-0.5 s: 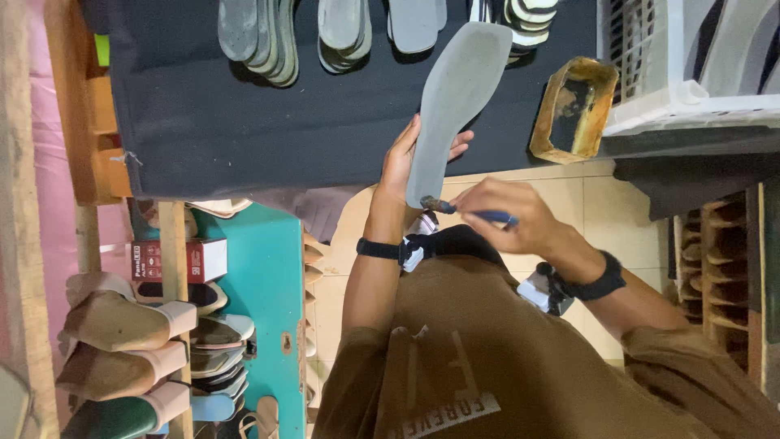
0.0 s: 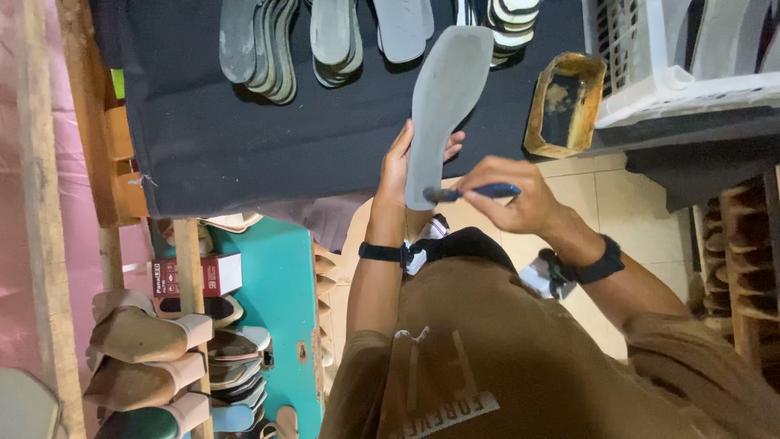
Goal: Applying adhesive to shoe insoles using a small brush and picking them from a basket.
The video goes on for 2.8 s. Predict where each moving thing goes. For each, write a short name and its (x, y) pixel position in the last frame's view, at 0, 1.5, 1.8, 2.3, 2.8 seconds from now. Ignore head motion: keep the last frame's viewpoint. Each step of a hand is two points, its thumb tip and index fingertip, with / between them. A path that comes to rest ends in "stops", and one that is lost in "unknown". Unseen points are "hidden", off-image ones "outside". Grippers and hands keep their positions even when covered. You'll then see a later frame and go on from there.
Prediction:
small blue-handled brush: (473, 193) (454, 197) (471, 186) (463, 209) (495, 95)
right hand: (468, 195)/(466, 191) (450, 209)/(446, 200) (466, 194)/(465, 187) (454, 218)/(450, 211) (486, 120)/(483, 107)

